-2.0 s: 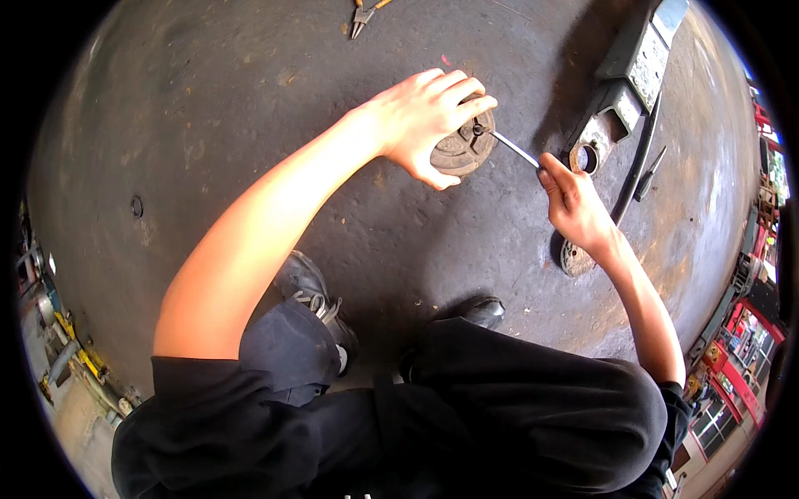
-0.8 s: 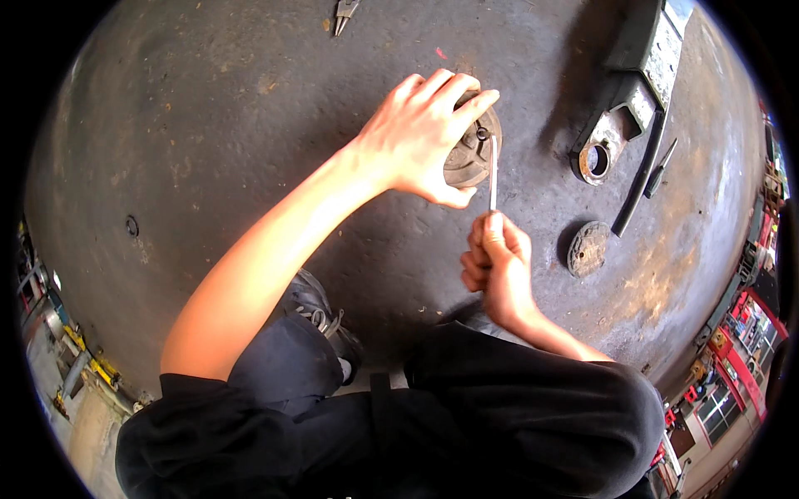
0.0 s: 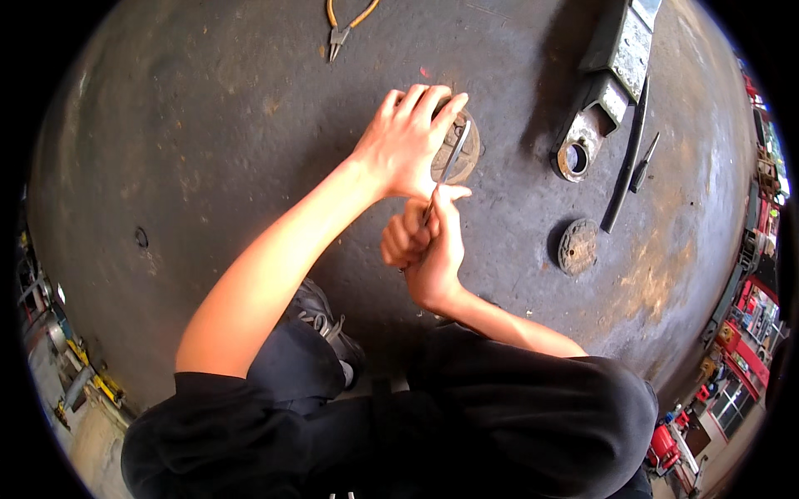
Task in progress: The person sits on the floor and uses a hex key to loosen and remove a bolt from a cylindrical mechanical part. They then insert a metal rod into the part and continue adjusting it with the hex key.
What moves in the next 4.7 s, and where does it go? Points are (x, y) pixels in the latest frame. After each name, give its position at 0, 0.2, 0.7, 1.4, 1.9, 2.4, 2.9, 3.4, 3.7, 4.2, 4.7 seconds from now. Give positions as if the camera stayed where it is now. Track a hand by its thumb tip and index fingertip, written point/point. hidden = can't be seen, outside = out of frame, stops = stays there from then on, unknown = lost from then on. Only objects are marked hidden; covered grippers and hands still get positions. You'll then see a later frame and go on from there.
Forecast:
round lift pad with threaded shaft: (446, 141) (439, 139) (443, 139) (448, 137) (450, 139) (468, 176) (451, 140) (451, 143) (452, 144) (456, 143) (451, 138)
long silver hex key: (449, 162) (435, 143) (556, 112) (507, 127) (501, 154) (495, 177) (518, 140) (510, 171) (496, 186) (487, 182) (508, 153)
left hand: (460, 183)/(464, 96) (453, 181)/(459, 96) (453, 171)/(462, 98) (456, 171)/(462, 97) (457, 171)/(462, 99) (459, 200)/(487, 135) (455, 169)/(470, 100) (450, 172)/(478, 106) (447, 174)/(479, 109) (450, 175)/(484, 111) (457, 175)/(478, 103)
right hand: (444, 182)/(428, 238) (445, 183)/(417, 218) (534, 133)/(537, 144) (481, 130)/(480, 120) (485, 140)/(469, 119) (482, 177)/(498, 169) (543, 145)/(554, 152) (532, 191)/(543, 215) (507, 217)/(503, 251) (490, 213)/(481, 253) (528, 193)/(507, 213)

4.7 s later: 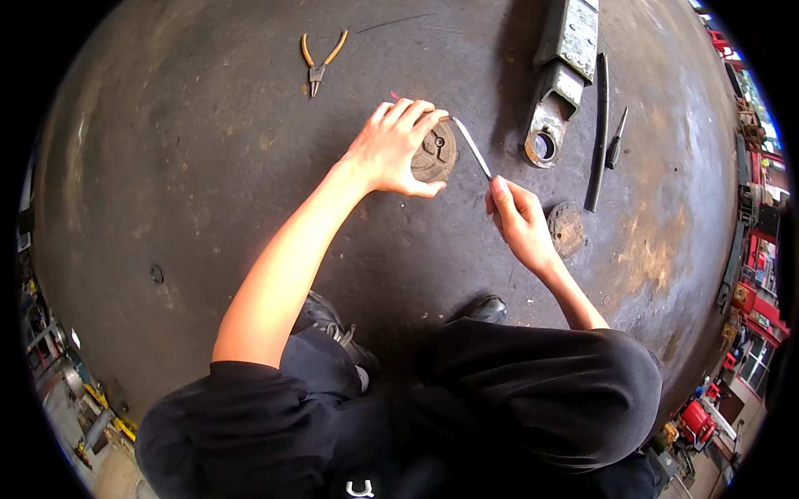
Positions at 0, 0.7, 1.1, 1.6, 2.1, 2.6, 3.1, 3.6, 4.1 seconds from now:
long silver hex key: (474, 151) (496, 172) (473, 213) (464, 144) (459, 145) (506, 128) (487, 138) (492, 139) (492, 167)
left hand: (436, 179)/(443, 113) (445, 176)/(413, 108) (437, 182)/(424, 108) (439, 175)/(428, 109) (443, 173)/(429, 110) (447, 173)/(436, 111) (446, 177)/(436, 112) (441, 178)/(445, 110) (436, 184)/(444, 121)
right hand: (498, 182)/(484, 204) (506, 132)/(488, 143) (481, 170)/(472, 163) (458, 148)/(463, 148) (460, 154)/(460, 145) (475, 159)/(462, 146) (505, 135)/(518, 129) (502, 140)/(537, 131) (501, 161)/(539, 164)

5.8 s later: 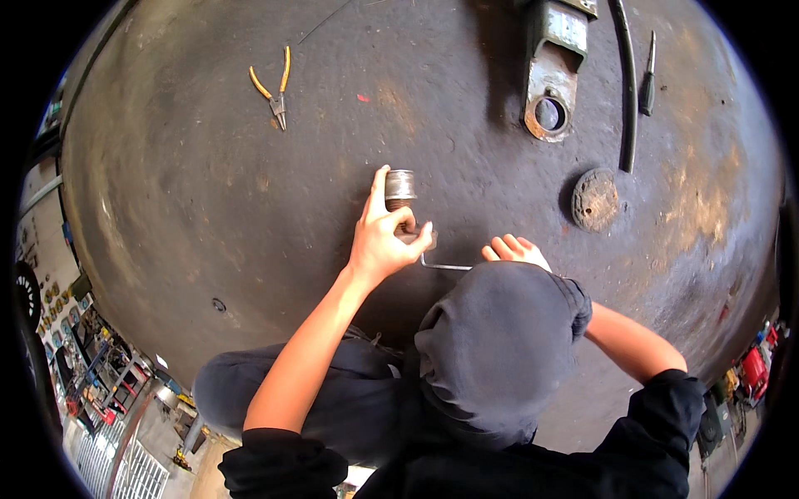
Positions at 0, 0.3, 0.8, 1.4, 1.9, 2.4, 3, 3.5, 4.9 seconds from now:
round lift pad with threaded shaft: (403, 222) (418, 216) (404, 222) (407, 231) (401, 211) (413, 225) (421, 210) (425, 222) (471, 254)
long silver hex key: (452, 267) (452, 266) (451, 264) (440, 279) (445, 268) (456, 276) (459, 264) (460, 278) (562, 297)
left hand: (427, 230)/(406, 232) (438, 228)/(421, 225) (395, 208)/(385, 213) (383, 219)/(388, 222) (357, 199)/(377, 202) (382, 215)/(395, 219) (453, 218)/(435, 217) (456, 247)/(434, 236) (432, 258)/(453, 253)
right hand: (489, 279)/(492, 262) (489, 245)/(486, 216) (463, 279)/(478, 276) (454, 300)/(470, 299) (464, 282)/(482, 278) (473, 298)/(489, 297) (479, 272)/(496, 264) (482, 292)/(502, 283) (491, 274)/(509, 246)

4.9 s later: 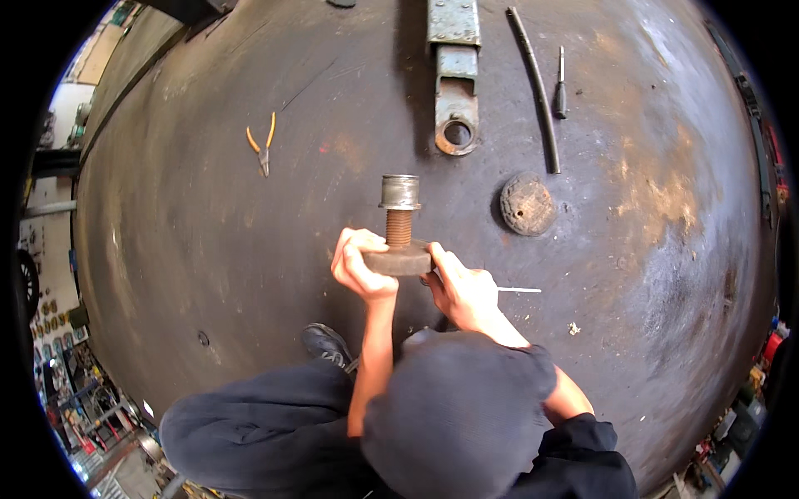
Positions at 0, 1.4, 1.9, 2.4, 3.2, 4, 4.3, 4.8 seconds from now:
round lift pad with threaded shaft: (398, 249) (500, 154) (501, 199) (506, 191) (477, 183) (489, 215) (490, 216) (473, 176)
long silver hex key: (502, 289) (587, 192) (530, 253) (529, 281) (497, 278) (525, 212) (536, 221) (521, 189)
left hand: (357, 244)/(381, 249) (463, 101)/(476, 120) (471, 111)/(485, 136) (528, 198)/(498, 192) (478, 184)/(471, 199) (476, 215)/(469, 215) (487, 211)/(472, 203) (459, 170)/(447, 179)
right hand: (428, 277)/(434, 242) (512, 174)/(524, 163) (522, 213)/(513, 230) (529, 222)/(518, 230) (503, 187)/(505, 212) (506, 209)/(512, 199) (501, 232)/(518, 204) (478, 198)/(501, 157)

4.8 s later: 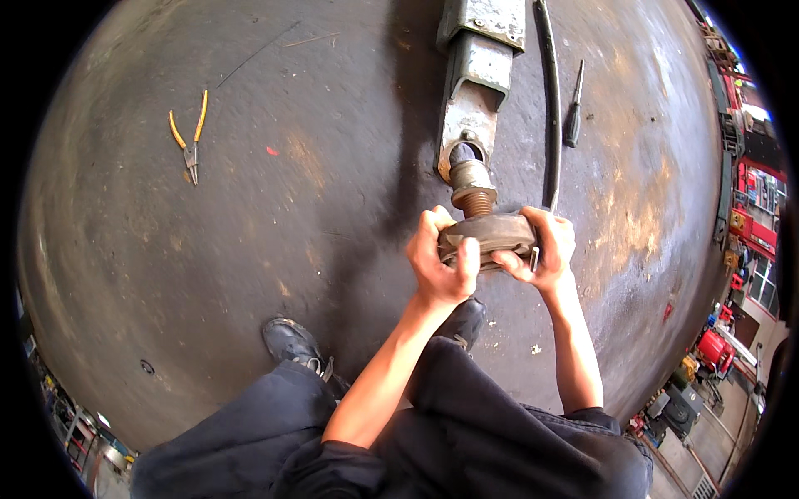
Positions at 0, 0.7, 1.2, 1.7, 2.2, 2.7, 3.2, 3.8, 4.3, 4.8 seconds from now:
round lift pad with threaded shaft: (484, 233) (488, 154) (493, 156) (481, 156) (481, 156) (480, 160) (494, 146) (519, 168) (515, 168) (509, 169)
long silver hex key: (536, 257) (533, 119) (569, 123) (542, 188) (549, 125) (541, 125) (524, 126) (499, 144) (500, 159) (495, 183)
left hand: (475, 233)/(451, 233) (466, 114)/(449, 143) (447, 100)/(456, 129) (415, 103)/(448, 117) (423, 106)/(452, 111) (448, 113)/(451, 104) (528, 145)/(491, 108) (481, 203)/(520, 127) (480, 203)/(516, 131) (470, 199)/(508, 130)
right hand: (483, 256)/(517, 209) (496, 126)/(499, 127) (567, 128)/(563, 134) (485, 175)/(493, 168) (504, 172)/(486, 159) (494, 174)/(485, 158) (555, 140)/(548, 116) (515, 190)/(545, 119) (510, 187)/(545, 143) (499, 207)/(531, 193)

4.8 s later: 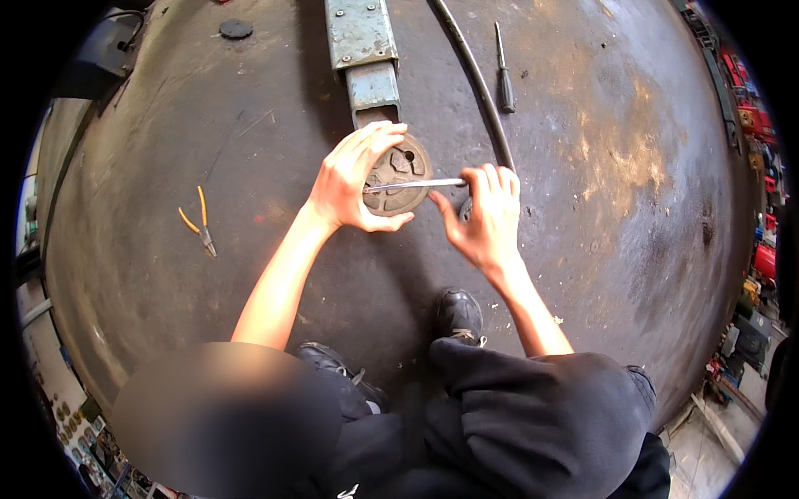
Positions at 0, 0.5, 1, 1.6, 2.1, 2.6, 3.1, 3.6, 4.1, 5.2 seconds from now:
long silver hex key: (418, 183) (428, 173) (434, 168) (355, 90) (339, 101) (361, 101) (371, 103) (383, 104) (391, 101) (401, 104)
long dark metal pipe: (483, 90) (483, 90) (485, 84) (610, 124) (615, 136) (620, 138) (609, 135) (571, 158) (557, 69) (544, 28)
left hand: (400, 206)/(399, 138) (395, 202)/(390, 153) (413, 180)/(377, 181) (347, 112)/(363, 130) (333, 117)/(345, 129) (356, 117)/(363, 128) (362, 121)/(364, 133) (392, 115)/(364, 120) (394, 117)/(387, 128) (400, 120)/(394, 135)
right hand: (437, 201)/(458, 178) (508, 160)/(525, 148) (503, 159)/(510, 153) (708, 169)/(713, 152) (712, 186)/(709, 168) (708, 189)/(710, 169) (658, 163)/(659, 134) (539, 106)/(525, 125) (584, 77)/(588, 84) (558, 18)/(561, 19)

